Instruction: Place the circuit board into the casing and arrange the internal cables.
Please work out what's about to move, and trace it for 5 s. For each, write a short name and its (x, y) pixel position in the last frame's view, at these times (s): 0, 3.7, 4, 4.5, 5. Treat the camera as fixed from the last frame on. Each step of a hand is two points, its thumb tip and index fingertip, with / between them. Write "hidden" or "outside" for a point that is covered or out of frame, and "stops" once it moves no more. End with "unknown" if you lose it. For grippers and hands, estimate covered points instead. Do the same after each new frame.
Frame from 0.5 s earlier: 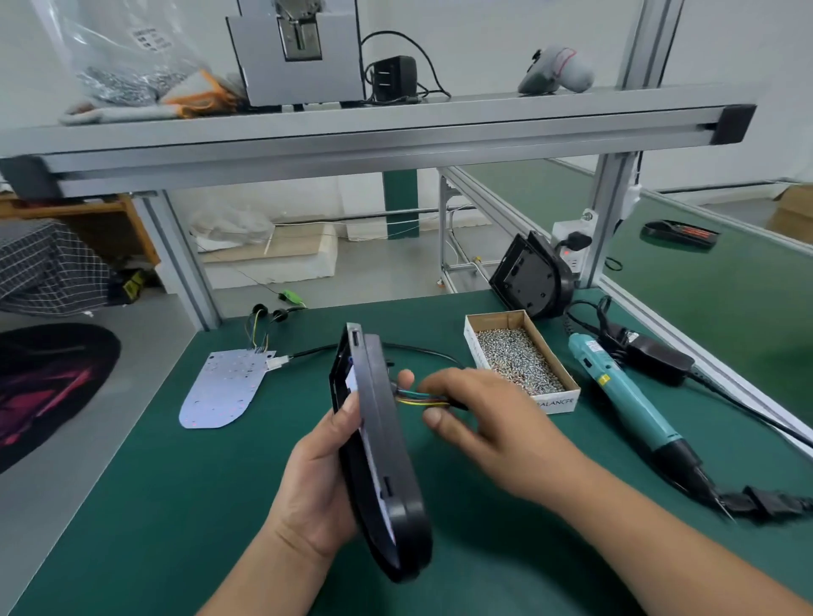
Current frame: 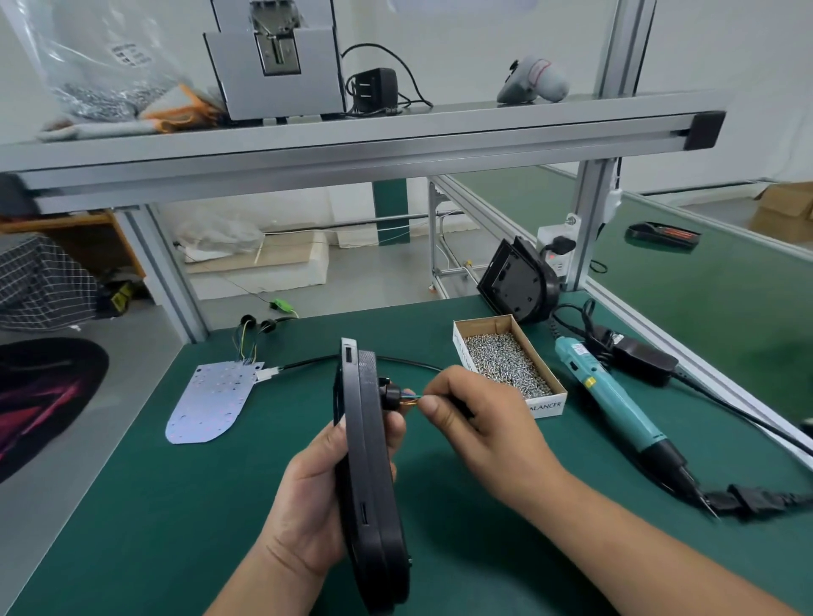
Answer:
black casing with white LED circuit board: (370, 476) (378, 498) (383, 499) (395, 495) (421, 489)
black cable with white connector: (391, 359) (379, 354) (380, 355) (380, 357) (388, 336)
left hand: (377, 450)/(398, 405) (376, 432)/(397, 437) (398, 441)/(404, 428) (401, 428)/(406, 408) (397, 415)/(407, 403)
right hand: (423, 397)/(432, 411) (417, 412)/(395, 390) (415, 411)/(393, 386) (415, 410)/(391, 391) (446, 359)/(442, 400)

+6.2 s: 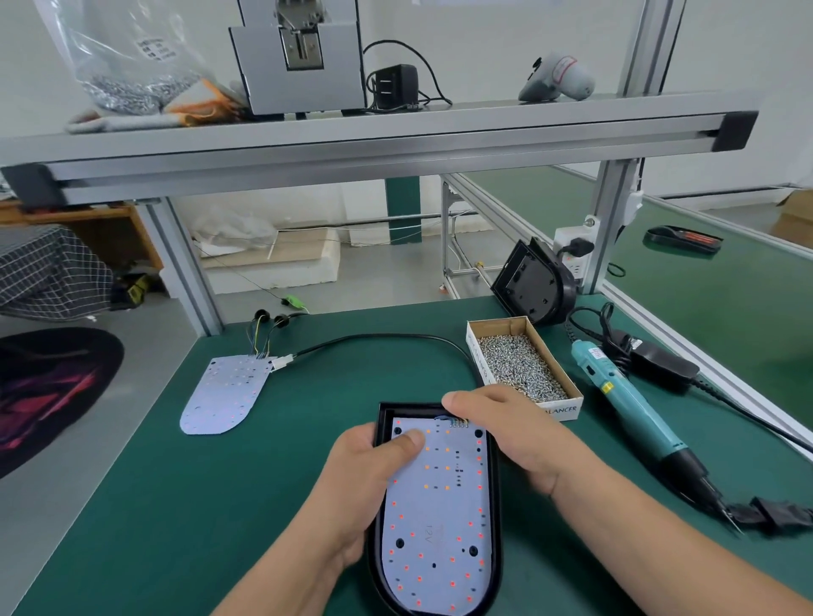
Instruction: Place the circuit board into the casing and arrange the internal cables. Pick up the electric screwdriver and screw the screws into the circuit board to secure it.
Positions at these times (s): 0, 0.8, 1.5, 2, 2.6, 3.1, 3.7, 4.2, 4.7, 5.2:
black casing with white LED circuit board: (437, 512) (439, 505) (427, 488) (420, 483) (429, 493) stops
teal electric screwdriver: (643, 419) (643, 419) (643, 419) (643, 412) (643, 404) (660, 388) (662, 387) (602, 387) (524, 355) (542, 359)
black cable with white connector: (401, 335) (383, 335) (426, 373) (436, 369) stops
left hand: (424, 434)/(434, 441) (418, 434)/(429, 442) (397, 426)/(375, 438) (391, 424)/(349, 396) (510, 377)/(511, 388) (512, 381)/(516, 390) (506, 318)/(516, 328) (394, 423)/(391, 430) (407, 446)/(406, 444) (431, 460)/(428, 460)
right hand: (442, 398)/(445, 421) (463, 351)/(457, 349) (465, 359)/(435, 363) (514, 351)/(507, 330) (617, 420)/(624, 426) (632, 399)/(627, 407) (641, 393)/(633, 405) (587, 343)/(562, 369) (513, 308)/(507, 307) (530, 317)/(529, 315)

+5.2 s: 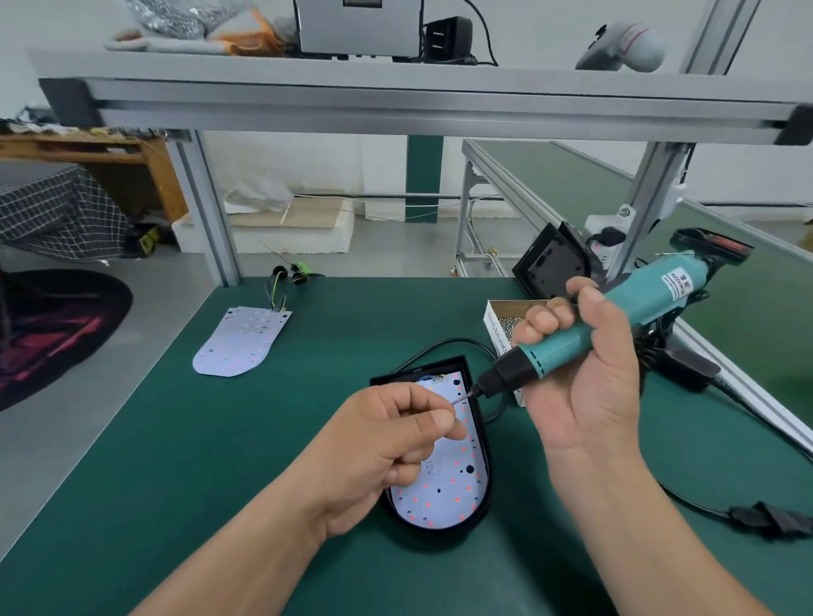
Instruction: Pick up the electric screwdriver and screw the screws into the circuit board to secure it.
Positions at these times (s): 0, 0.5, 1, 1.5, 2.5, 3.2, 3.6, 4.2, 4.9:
teal electric screwdriver: (588, 329) (589, 328) (594, 328) (591, 328) (590, 322) (570, 338) (572, 336) (546, 348) (480, 349)
small silver screw: hidden (452, 413) (455, 412) (451, 418) (453, 416) (440, 424) (449, 434) (449, 481) (440, 495)
left hand: (451, 423)/(448, 423) (452, 434)/(438, 421) (448, 425)/(456, 417) (446, 425)/(457, 419) (444, 431)/(450, 417) (417, 382)/(432, 402) (437, 430)/(429, 403) (445, 433)/(434, 394) (430, 423)/(415, 439)
right hand: (569, 291)/(569, 289) (562, 294)/(561, 285) (572, 293)/(570, 287) (564, 296)/(562, 289) (554, 296)/(555, 286) (543, 304)/(542, 309) (540, 308)/(544, 311) (499, 342)/(502, 333) (417, 394)/(423, 397)

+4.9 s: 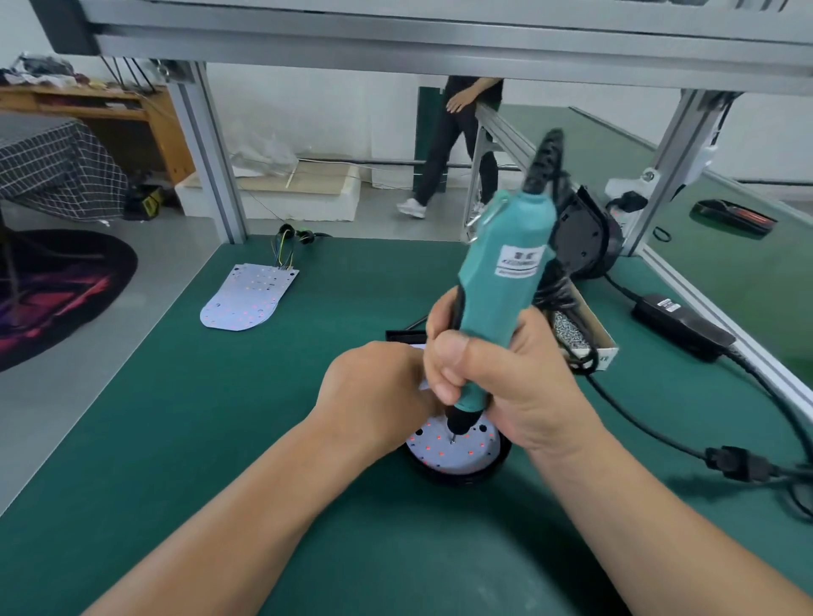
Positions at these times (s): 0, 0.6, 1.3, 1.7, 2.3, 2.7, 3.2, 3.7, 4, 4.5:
teal electric screwdriver: (498, 300) (507, 302) (610, 290) (630, 286) (633, 284) (624, 288) (630, 287) (626, 283) (614, 285) (623, 292)
small silver screw: hidden hidden hidden hidden (462, 371) (473, 371) (476, 371) (475, 376) (472, 375) (478, 365)
left hand: (441, 378)/(424, 394) (443, 385)/(463, 379) (394, 347)/(419, 333) (453, 356)/(459, 363) (455, 380)/(477, 378) (468, 378)/(477, 378) (463, 381)/(474, 388) (460, 380)/(471, 390) (457, 379)/(469, 386) (435, 339)/(444, 335)
right hand: (432, 342)/(437, 345) (443, 352)/(455, 346) (596, 252)/(585, 258) (620, 244)/(610, 252) (622, 243)/(610, 252) (607, 249)/(599, 255) (613, 245)/(604, 250) (604, 246)/(593, 248) (598, 246)/(583, 254) (614, 245)/(599, 258)

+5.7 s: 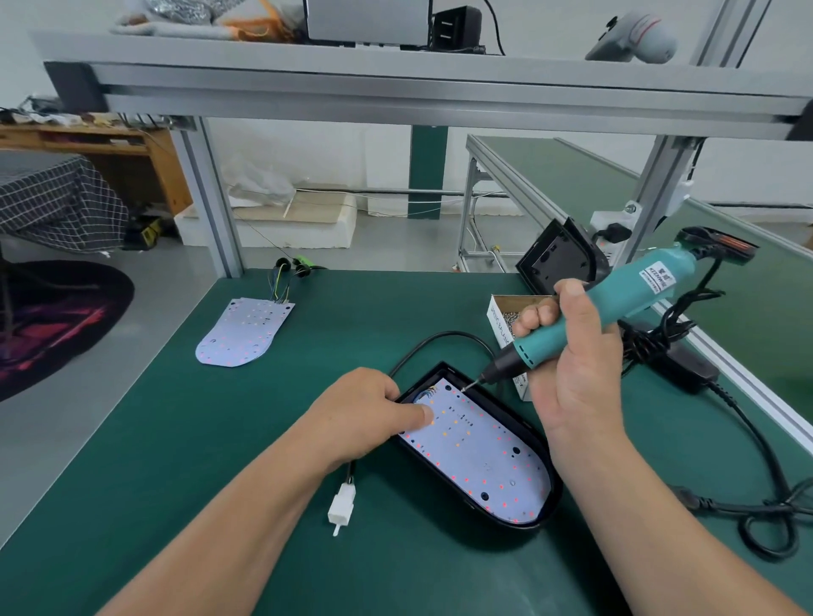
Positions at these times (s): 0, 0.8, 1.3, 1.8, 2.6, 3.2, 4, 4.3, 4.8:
teal electric screwdriver: (589, 314) (549, 296) (521, 289) (551, 298) (587, 318) (594, 315) (599, 310) stops
left hand: (431, 414)/(380, 412) (428, 415)/(383, 413) (429, 416)/(384, 415) (430, 414)/(379, 413) (375, 373)/(395, 356) (435, 385)/(442, 387) (447, 398)/(448, 389) stops
right hand: (561, 283)/(561, 292) (502, 290)/(500, 291) (471, 299)/(479, 303) (490, 309)/(490, 295) (579, 280)/(561, 290) (590, 272)/(568, 283) (596, 267)/(575, 277) stops

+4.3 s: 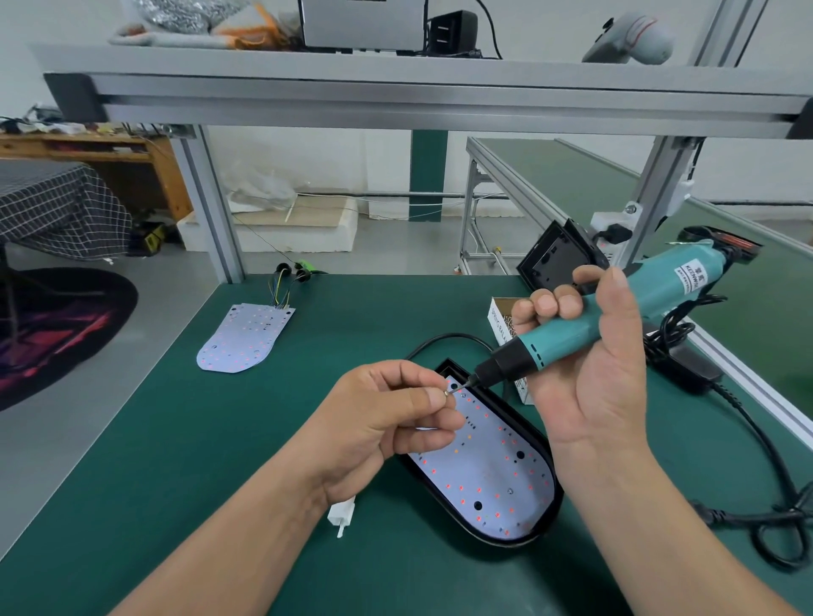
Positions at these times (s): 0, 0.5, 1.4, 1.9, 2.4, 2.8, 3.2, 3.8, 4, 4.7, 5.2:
black casing with white LED circuit board: (483, 457) (483, 457) (483, 457) (483, 457) (473, 463) (471, 467) (466, 474) (470, 471) (479, 468) (472, 457) (469, 455)
teal electric screwdriver: (601, 312) (599, 313) (587, 321) (581, 325) (539, 334) (524, 334) (473, 331) (507, 326) (559, 314) (658, 411) (655, 411)
small silver screw: (448, 394) (449, 395) (446, 391) (438, 397) (425, 443) (416, 457) hidden hidden hidden hidden hidden
left hand: (445, 399)/(446, 389) (449, 403)/(448, 389) (435, 397)/(443, 389) (391, 369)/(394, 376) (423, 427)/(396, 443) (421, 427)/(400, 442) (411, 428)/(401, 441) (417, 431)/(396, 447) (420, 428)/(392, 441) (412, 406)/(401, 397) (412, 406)/(382, 406)
right hand: (597, 272)/(577, 280) (594, 272)/(572, 281) (589, 277)/(558, 288) (578, 281)/(551, 293) (503, 307)/(502, 318) (475, 323)/(478, 332) (407, 364)/(405, 356) (447, 348)/(424, 330) (547, 288)/(499, 299) (626, 367)/(641, 382) (629, 353)/(645, 341)

